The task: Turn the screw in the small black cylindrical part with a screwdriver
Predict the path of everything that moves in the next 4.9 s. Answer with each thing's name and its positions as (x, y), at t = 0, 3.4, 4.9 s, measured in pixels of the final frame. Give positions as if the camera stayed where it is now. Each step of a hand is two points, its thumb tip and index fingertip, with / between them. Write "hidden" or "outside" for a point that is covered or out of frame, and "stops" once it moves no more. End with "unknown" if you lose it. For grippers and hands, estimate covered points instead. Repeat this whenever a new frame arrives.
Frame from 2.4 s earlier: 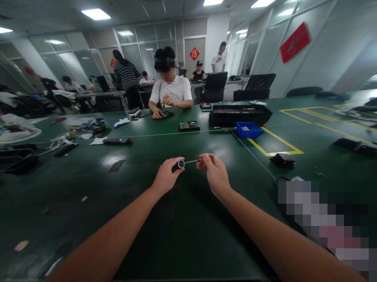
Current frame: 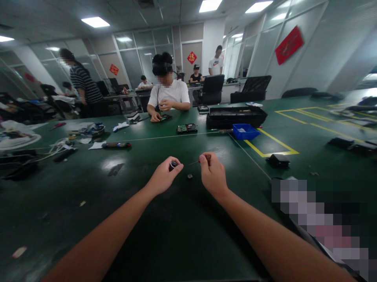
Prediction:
black cylindrical part: hidden (53, 182) (180, 172)
left hand: (182, 165)/(180, 164) (56, 178)/(53, 171) (184, 176)/(186, 167)

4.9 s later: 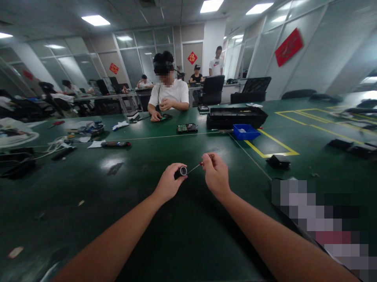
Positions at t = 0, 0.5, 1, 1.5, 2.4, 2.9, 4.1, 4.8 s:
small round metal insert: (183, 171) (182, 170) (181, 171) (180, 170) (180, 170) (181, 169) (190, 180) (190, 180)
left hand: (185, 176)/(187, 167) (184, 176)/(187, 166) (184, 175)/(186, 166) (183, 175)/(186, 165) (183, 175)/(185, 165) (183, 173)/(187, 164) (184, 177)/(187, 168) (189, 180)/(194, 177)
right hand: (204, 155)/(202, 160) (204, 154)/(201, 158) (197, 157)/(203, 168) (196, 157)/(199, 166) (201, 159)/(196, 164) (207, 154)/(202, 159) (198, 159)/(197, 161) (200, 158)/(199, 160)

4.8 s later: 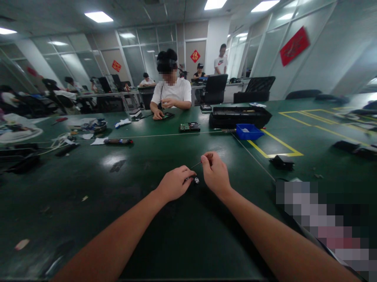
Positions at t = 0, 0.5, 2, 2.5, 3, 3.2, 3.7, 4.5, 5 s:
black cylindrical part: hidden hidden hidden hidden (53, 181) (103, 170) (181, 169) stops

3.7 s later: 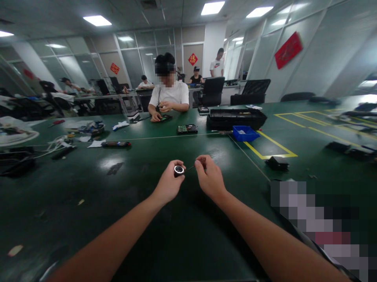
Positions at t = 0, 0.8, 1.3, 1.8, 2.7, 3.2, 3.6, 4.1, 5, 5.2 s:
right hand: (197, 161)/(196, 162) (202, 159)/(200, 161) (198, 160)/(197, 162) (196, 159)/(198, 166) (191, 169)/(189, 168) (194, 164)/(190, 166) (194, 162)/(192, 167) stops

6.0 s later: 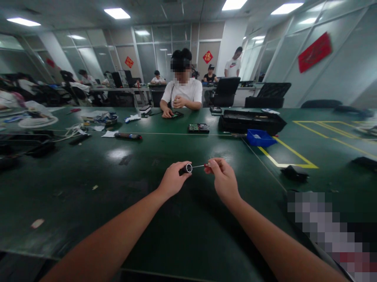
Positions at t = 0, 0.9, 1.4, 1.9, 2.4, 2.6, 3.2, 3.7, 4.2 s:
right hand: (211, 160)/(208, 162) (216, 157)/(211, 161) (211, 157)/(209, 166) (208, 161)/(205, 165) (218, 157)/(215, 162) (216, 157)/(213, 161) (207, 159)/(209, 167) (209, 161)/(208, 162) (217, 159)/(215, 163)

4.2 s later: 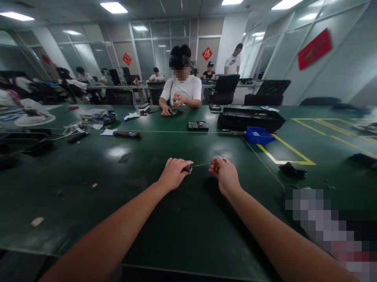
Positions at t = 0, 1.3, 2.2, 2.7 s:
black cylindrical part: (188, 168) (187, 164) (184, 161) hidden
left hand: (189, 172)/(194, 163) (190, 168)/(193, 158) (193, 163)/(189, 159) (196, 175)/(194, 172)

